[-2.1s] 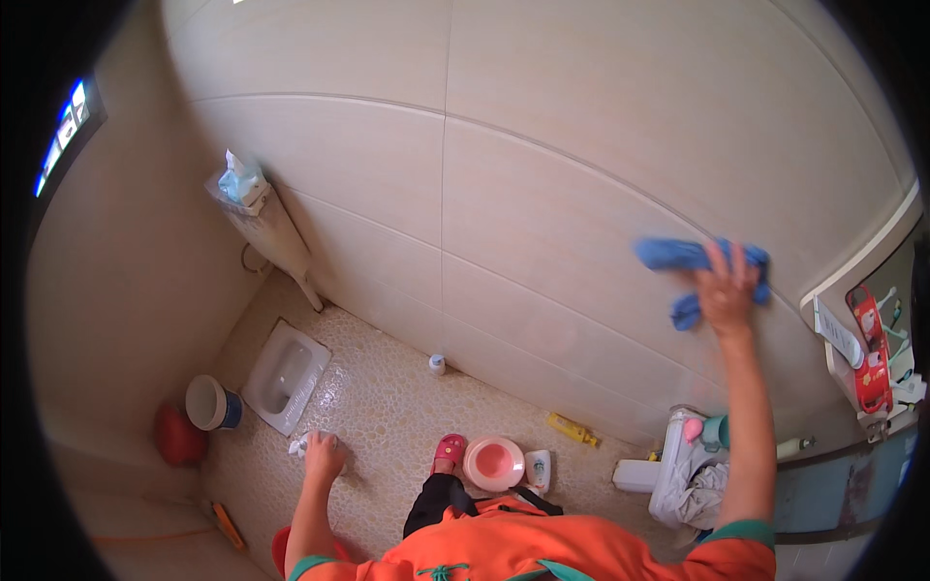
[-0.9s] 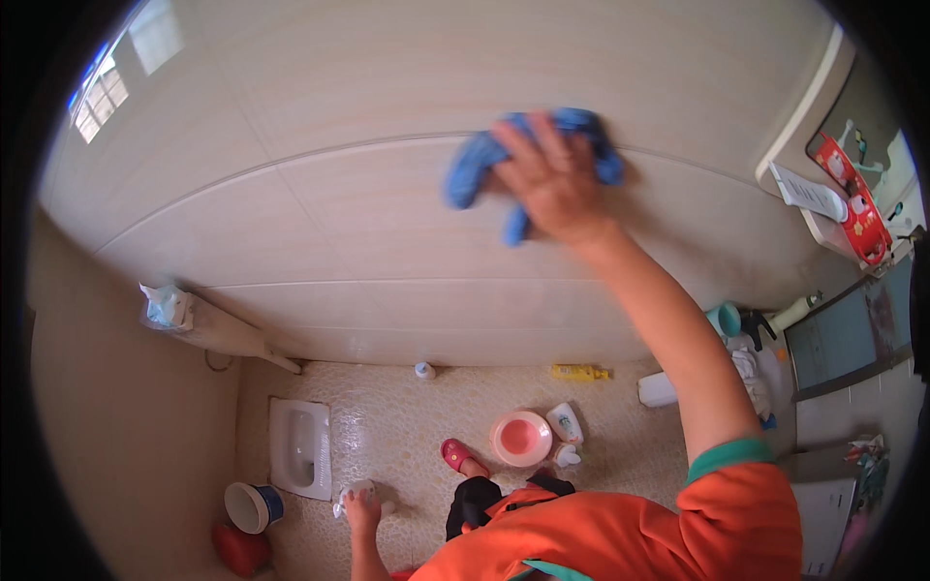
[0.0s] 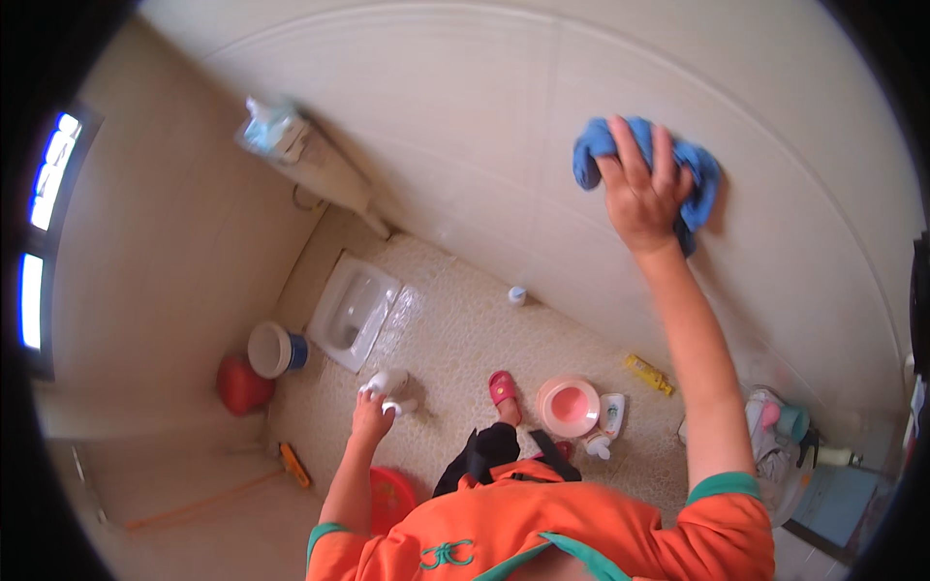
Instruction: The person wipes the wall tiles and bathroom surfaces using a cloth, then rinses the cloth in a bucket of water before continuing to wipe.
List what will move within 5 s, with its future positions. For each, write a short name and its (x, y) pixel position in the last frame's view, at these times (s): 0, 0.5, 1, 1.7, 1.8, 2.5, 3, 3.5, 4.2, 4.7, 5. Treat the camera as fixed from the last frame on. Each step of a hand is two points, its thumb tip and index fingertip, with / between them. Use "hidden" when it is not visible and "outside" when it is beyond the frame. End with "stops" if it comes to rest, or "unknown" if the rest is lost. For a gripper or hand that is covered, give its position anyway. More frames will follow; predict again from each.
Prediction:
blue cleaning cloth: (648, 166) (628, 177) outside (685, 58) (700, 64) (612, 191) (354, 361) (506, 356) stops
white bucket with blue label: (276, 350) (276, 350) (276, 350) (276, 350) (276, 350) (276, 350) (276, 350) (278, 355) (358, 324) (498, 354) (514, 369)
left hand: (393, 409)/(385, 392) (404, 430)/(395, 414) (398, 483)/(388, 472) (342, 480)/(338, 472) (338, 462)/(335, 454) (303, 388)/(308, 391) (293, 368)/(303, 375) (292, 384)/(293, 381) (333, 346)/(334, 340) (463, 360)/(464, 349) (478, 367)/(480, 350)
right hand: (608, 154)/(605, 146) (600, 224)/(588, 214) outside (565, 52)/(549, 46) (575, 55)/(554, 48) (478, 186)/(477, 173) (262, 327)/(265, 323) (321, 353)/(323, 348) (391, 412)/(390, 404) (491, 443)/(490, 437) (509, 441)/(506, 433)

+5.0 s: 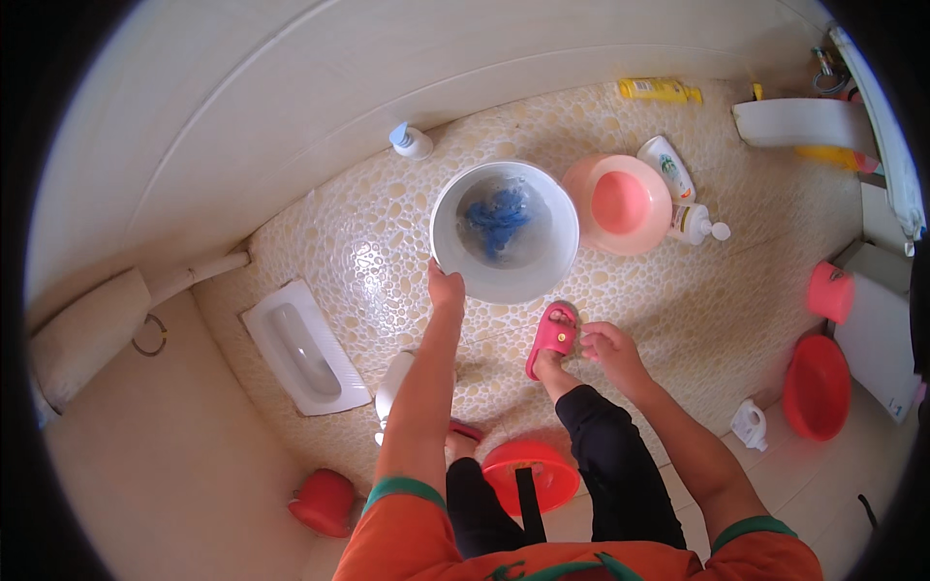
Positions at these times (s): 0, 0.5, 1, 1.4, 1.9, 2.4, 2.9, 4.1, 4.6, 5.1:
blue cleaning cloth: (497, 219) (490, 215) (506, 269) (496, 231) (487, 225) (484, 246) hidden hidden hidden hidden
left hand: (461, 276)/(441, 254) (508, 243)/(523, 221) (498, 265)/(503, 254) (513, 240)/(496, 215) (475, 211)/(475, 225) (390, 230)/(427, 221) unknown
right hand: (596, 337)/(582, 329) (594, 303)/(583, 294) (513, 216)/(516, 221) (500, 213)/(481, 220) (500, 205)/(490, 223) (547, 192)/(539, 214) unknown

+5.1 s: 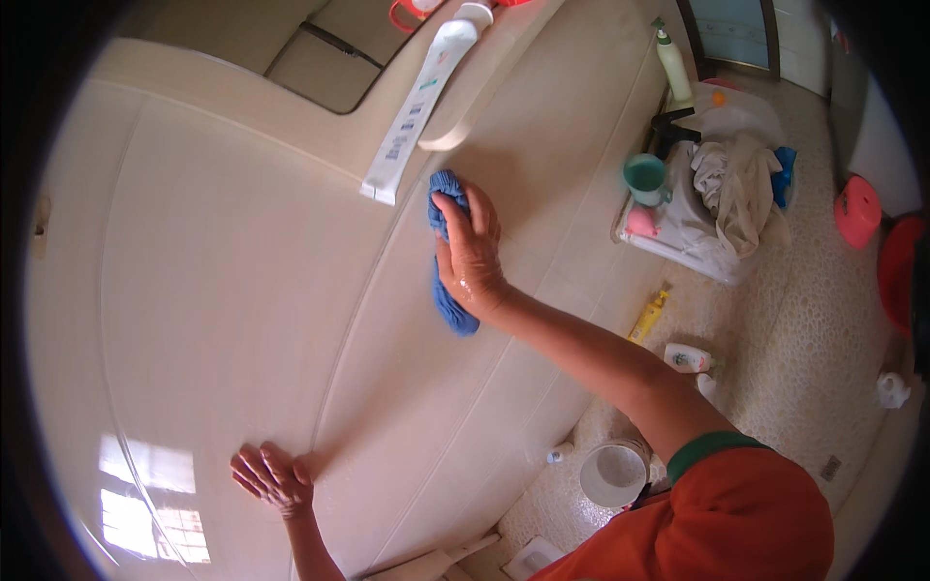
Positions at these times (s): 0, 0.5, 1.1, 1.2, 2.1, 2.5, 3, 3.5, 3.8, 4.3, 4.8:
blue cleaning cloth: (450, 244) (487, 174) (551, 257) (568, 255) (417, 291) (339, 485) (372, 277) (307, 522) (382, 494) (285, 532) (373, 534)
left hand: (297, 463)/(260, 447) (296, 465)/(259, 446) (297, 462)/(261, 443) (296, 460)/(261, 438) (270, 509)/(238, 499) (275, 504)/(245, 495) (316, 515)/(278, 512) (428, 543)/(401, 536) outside outside outside
right hand: (446, 231)/(440, 192) (474, 189)/(481, 154) (550, 246)/(565, 222) (571, 235)/(590, 219) (408, 290)/(389, 265) (341, 508)/(324, 506) (380, 285)/(355, 290) (318, 535)/(310, 535) (407, 495)/(387, 510) (293, 531)/(293, 530) (384, 538)/(379, 539)

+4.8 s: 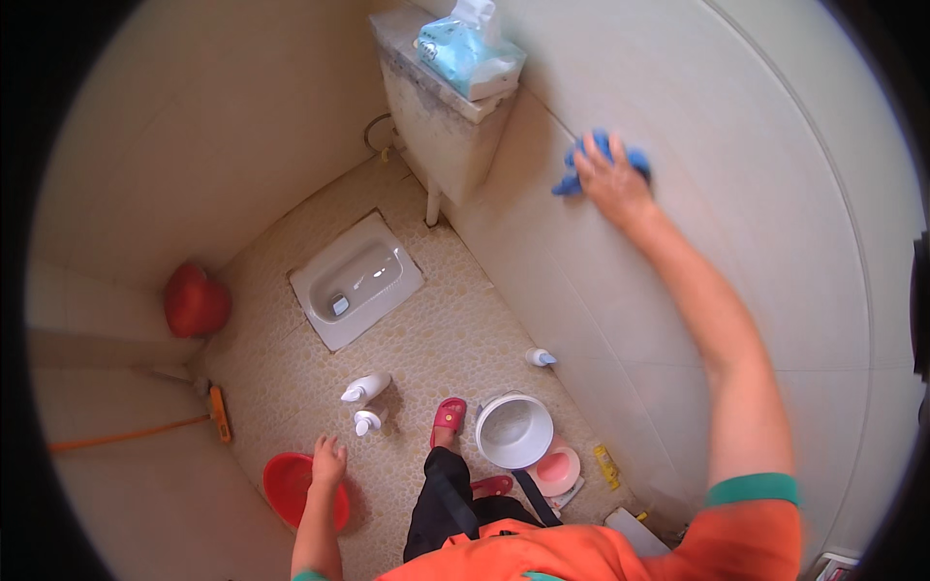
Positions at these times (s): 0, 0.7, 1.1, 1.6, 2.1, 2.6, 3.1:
blue cleaning cloth: (600, 163) (569, 100) (615, 234) (731, 422) (644, 251) (660, 250) (634, 233)
left hand: (343, 448)/(334, 437) (365, 442)/(357, 430) (338, 477)/(331, 471) (409, 448)/(404, 435) (436, 436)/(429, 424) (653, 254)/(643, 242) (606, 202)/(595, 194)
right hand: (589, 180)/(582, 162) (554, 112)/(551, 107) (599, 252)/(597, 243) (717, 432)/(717, 426) (630, 258)/(628, 255) (665, 285)/(661, 253) (810, 386)/(814, 363)

